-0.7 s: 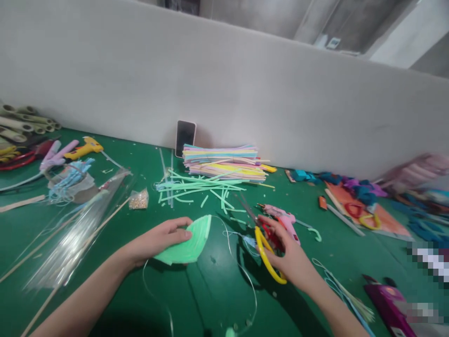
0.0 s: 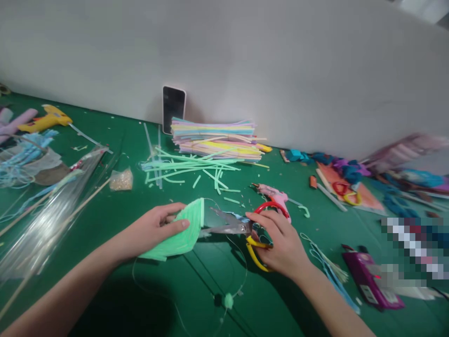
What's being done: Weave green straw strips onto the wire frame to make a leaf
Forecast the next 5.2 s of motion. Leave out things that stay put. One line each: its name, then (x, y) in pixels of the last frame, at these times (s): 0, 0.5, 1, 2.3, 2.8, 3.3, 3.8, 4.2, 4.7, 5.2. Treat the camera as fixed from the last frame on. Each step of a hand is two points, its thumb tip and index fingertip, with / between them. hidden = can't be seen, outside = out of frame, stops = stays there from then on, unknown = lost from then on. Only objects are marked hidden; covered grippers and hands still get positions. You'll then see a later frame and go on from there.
green pipe-cleaner leaf on wire frame: (180, 235) (180, 228) (181, 244) (184, 248) (188, 248) (192, 235) (187, 66) (239, 131) (235, 153) (235, 159)
pink hot glue gun: (275, 197) (275, 197) (275, 197) (275, 197) (279, 198) (254, 196) (302, 182) (409, 150) (343, 156) (323, 158)
left hand: (190, 226)/(195, 212) (185, 225)/(186, 215) (199, 231)/(201, 214) (200, 229)/(199, 230) (203, 226)/(204, 226) (203, 218)/(199, 220) (176, 67)/(172, 54) (239, 159)/(270, 158) (248, 181)/(263, 183) (241, 190)/(255, 189)
right hand: (258, 230)/(248, 215) (254, 235)/(252, 214) (208, 239)/(199, 230) (269, 199)/(272, 202) (275, 203)/(283, 204) (252, 206)/(255, 205) unknown

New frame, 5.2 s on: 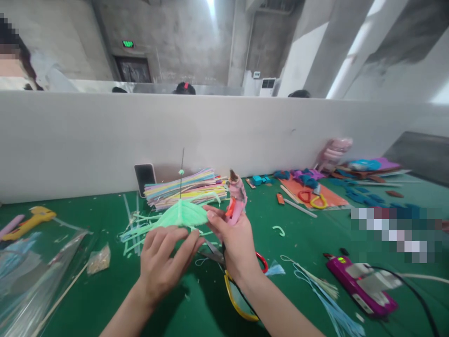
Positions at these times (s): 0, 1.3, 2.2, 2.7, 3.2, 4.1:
green pipe-cleaner leaf on wire frame: (180, 216) (139, 281) (139, 284) (131, 301) (133, 300) hidden
pink hot glue gun: (237, 198) (246, 270) (247, 275) (250, 300) (248, 295) (249, 287)
left hand: (193, 238)/(199, 235) (158, 275)/(159, 272) (164, 279)/(158, 269) (160, 286)/(167, 300) (161, 290)/(157, 293) unknown
right hand: (207, 210)/(218, 198) (223, 273)/(226, 281) (222, 269)/(231, 268) (229, 281)/(236, 282) (225, 279)/(234, 281) (227, 271)/(235, 276)

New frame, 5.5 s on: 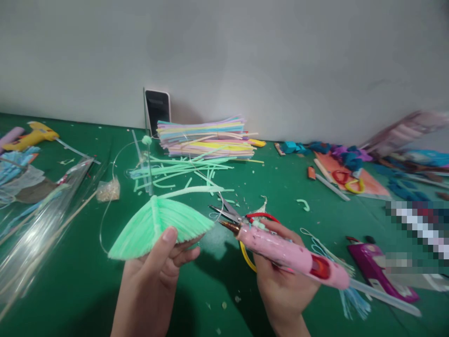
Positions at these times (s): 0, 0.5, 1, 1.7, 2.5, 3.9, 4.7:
green pipe-cleaner leaf on wire frame: (157, 226) (157, 225) (157, 226) (157, 227) (158, 227) (159, 228) (167, 233)
left hand: (192, 243)/(178, 233) (180, 227)/(180, 223) (189, 232)/(176, 224) (193, 235)/(177, 226) (194, 236)/(178, 228) (181, 227)/(182, 227) (198, 238)/(188, 230)

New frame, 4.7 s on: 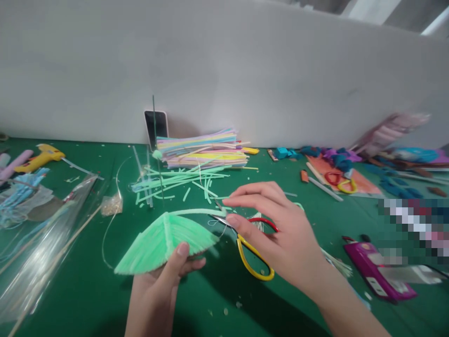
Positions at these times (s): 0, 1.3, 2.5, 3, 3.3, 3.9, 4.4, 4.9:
left hand: (196, 244)/(186, 237) (192, 242)/(185, 251) (199, 249)/(197, 263) (205, 257)/(201, 255) (200, 260)/(194, 249) (194, 247)/(198, 247) (188, 241)/(200, 245) (194, 245)/(194, 249)
right hand: (231, 216)/(224, 208) (239, 255)/(237, 262) (219, 245)/(219, 241) (221, 247)/(220, 251) (209, 264)/(214, 243) (217, 248)/(216, 250) (215, 253)/(214, 263) (202, 265)/(205, 263)

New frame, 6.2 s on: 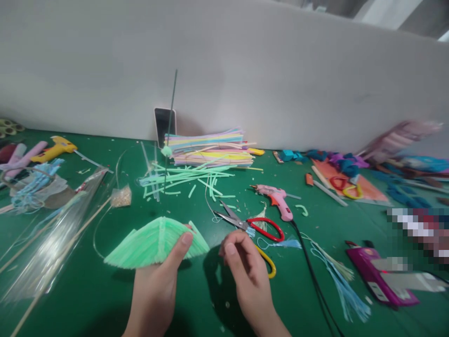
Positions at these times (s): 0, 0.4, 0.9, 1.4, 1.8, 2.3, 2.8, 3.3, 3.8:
green pipe-cleaner leaf on wire frame: (160, 242) (167, 243) (169, 240) (169, 238) (184, 227) (195, 215) (200, 217) (162, 226) (164, 232)
left hand: (194, 238)/(190, 232) (196, 242)/(194, 234) (195, 234)/(184, 220) (199, 229)/(190, 221) (195, 224)/(195, 222) (169, 214)/(182, 221) (187, 227)/(183, 217) (191, 233)/(180, 211) (202, 236)/(192, 218)
right hand: (230, 242)/(225, 252) (213, 259)/(213, 256) (213, 256)/(213, 261) (208, 252)/(209, 258) (216, 242)/(216, 251) (220, 228)/(219, 225) (223, 209)/(218, 199) (228, 229)/(227, 205) (213, 232)/(209, 231)

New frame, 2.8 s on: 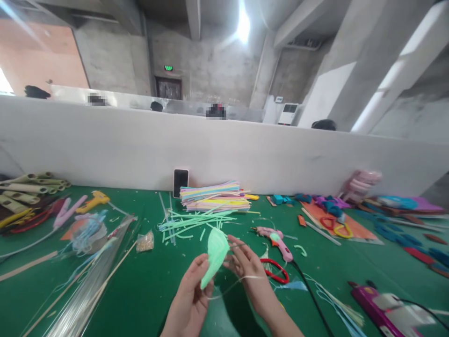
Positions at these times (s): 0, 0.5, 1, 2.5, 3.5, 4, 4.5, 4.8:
green pipe-cleaner leaf on wire frame: (215, 255) (191, 259) (192, 265) (191, 273) (192, 277) (193, 270) (189, 273) (189, 273)
pink hot glue gun: (276, 240) (276, 240) (276, 240) (276, 240) (280, 232) (265, 245) (249, 260) (248, 261)
left hand: (206, 264)/(202, 255) (213, 262)/(201, 248) (220, 266)/(209, 255) (216, 265)/(203, 259) (194, 263)/(191, 272) (211, 261)/(207, 270) (207, 263)/(209, 288) (208, 264)/(210, 289)
right hand: (232, 245)/(228, 239) (238, 259)/(235, 241) (227, 264)/(224, 263) (263, 252)/(266, 243) (270, 239)/(276, 246) unknown

